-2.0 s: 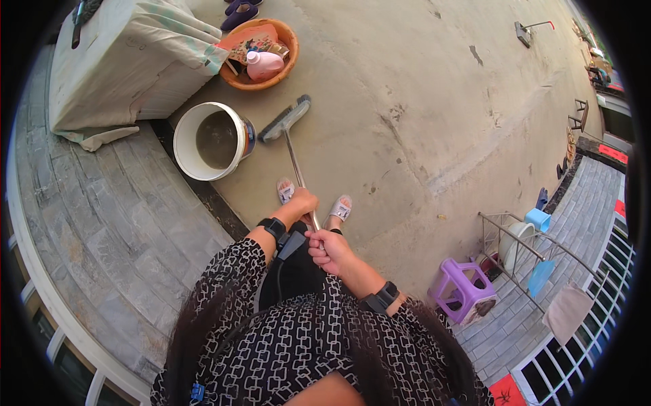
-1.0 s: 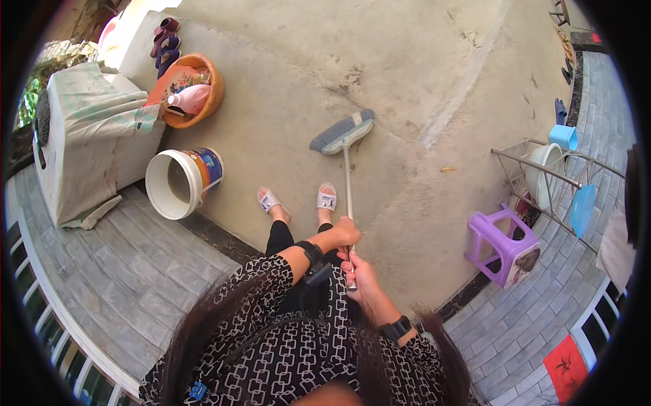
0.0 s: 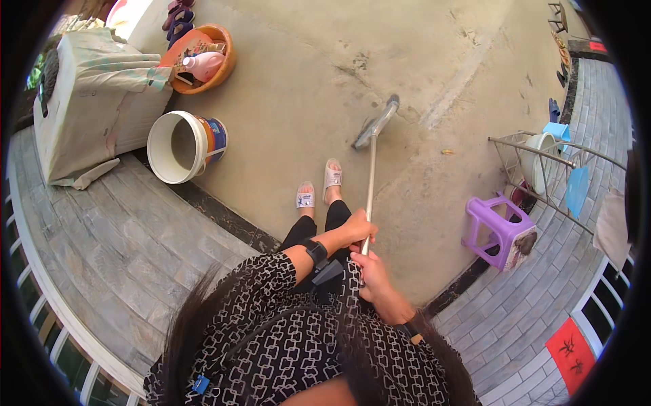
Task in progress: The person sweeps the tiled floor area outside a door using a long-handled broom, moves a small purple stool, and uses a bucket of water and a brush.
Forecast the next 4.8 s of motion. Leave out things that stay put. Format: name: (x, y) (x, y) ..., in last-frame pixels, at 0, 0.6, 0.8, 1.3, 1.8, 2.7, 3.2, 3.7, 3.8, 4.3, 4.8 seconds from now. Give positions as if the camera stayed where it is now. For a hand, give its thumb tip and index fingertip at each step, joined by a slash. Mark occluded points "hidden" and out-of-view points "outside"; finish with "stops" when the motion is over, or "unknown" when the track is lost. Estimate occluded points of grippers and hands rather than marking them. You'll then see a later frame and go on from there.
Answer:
long-handled gray broom: (371, 181) (357, 193) (440, 201) (439, 205) (493, 216) (409, 241) (343, 267) (441, 236) (462, 231) (455, 212) (376, 153)
left hand: (374, 232)/(369, 231) (368, 215)/(367, 218) (442, 232)/(440, 232) (441, 241)/(440, 243) (486, 244)/(483, 241) (423, 271)/(421, 270) (376, 279)/(370, 279) (455, 255)/(454, 257) (470, 251)/(469, 253) (323, 219)/(329, 214) (193, 167)/(212, 174)
right hand: (353, 254)/(353, 247) (379, 228)/(376, 232) (450, 246)/(448, 248) (453, 261)/(450, 262) (485, 260)/(483, 260) (420, 293)/(416, 292) (381, 305)/(380, 304) (453, 276)/(452, 277) (463, 268)/(464, 271) (485, 248)/(482, 251) (436, 206)/(442, 212)

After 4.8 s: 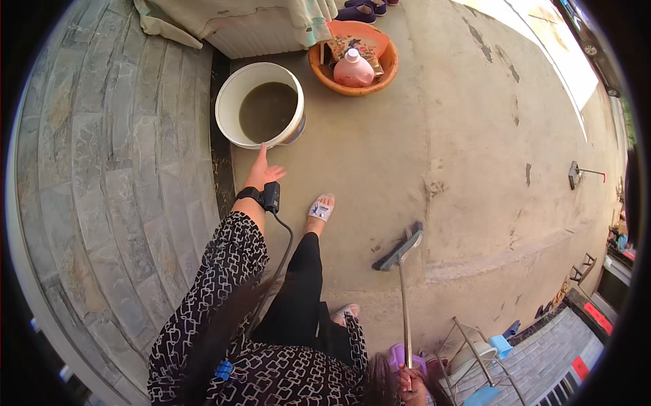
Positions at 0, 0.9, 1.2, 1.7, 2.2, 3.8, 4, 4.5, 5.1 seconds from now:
long-handled gray broom: (405, 302) (458, 262) (452, 260) (439, 264) (451, 261) (433, 186) (453, 194) (460, 188) (474, 132)
white bucket with blue and orange label: (260, 106) (277, 118) (310, 135) (366, 155) (418, 135) stops
orange basin with cleaning supplies: (353, 59) (353, 59) (353, 59) (353, 59) (353, 59) (357, 66) (352, 75) (325, 92) (325, 80)
left hand: (263, 144)/(265, 161) (298, 143)/(302, 139) (339, 155)/(341, 151) (399, 179)/(399, 176) (382, 129)/(385, 136) (327, 86)/(330, 80) (317, 94)/(321, 88) (292, 120)/(295, 115) (292, 122)/(285, 125)
right hand: (408, 370)/(408, 376) (445, 347)/(446, 351) (444, 350)/(444, 354) (450, 342)/(451, 345) (444, 278)/(444, 281) (442, 260)/(443, 261) (472, 275)/(475, 279) (489, 262)/(490, 266) (507, 204)/(508, 209)

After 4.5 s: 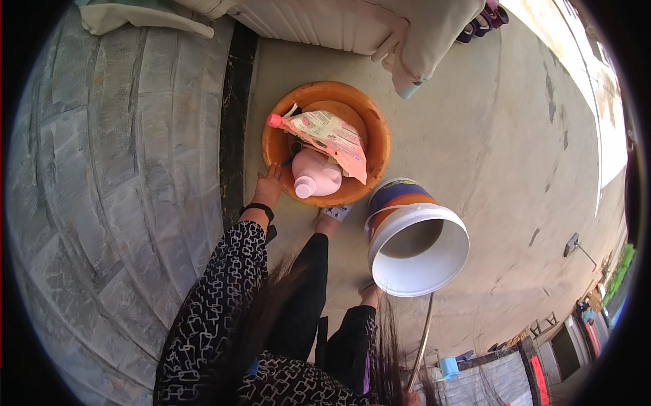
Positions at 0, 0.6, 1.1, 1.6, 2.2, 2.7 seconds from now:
long-handled gray broom: (427, 320) (468, 299) (485, 192) (466, 201) (472, 200) (472, 200)
left hand: (276, 183)/(282, 171) (264, 231)/(259, 219) (298, 276)/(294, 262) (371, 326)/(366, 313) (320, 338)/(312, 342) (317, 345)/(298, 317)
right hand: (402, 392)/(401, 394) (421, 396)/(419, 397) (486, 296)/(489, 292) (478, 306)/(469, 300) (433, 306)/(426, 307) (404, 294)/(413, 272)

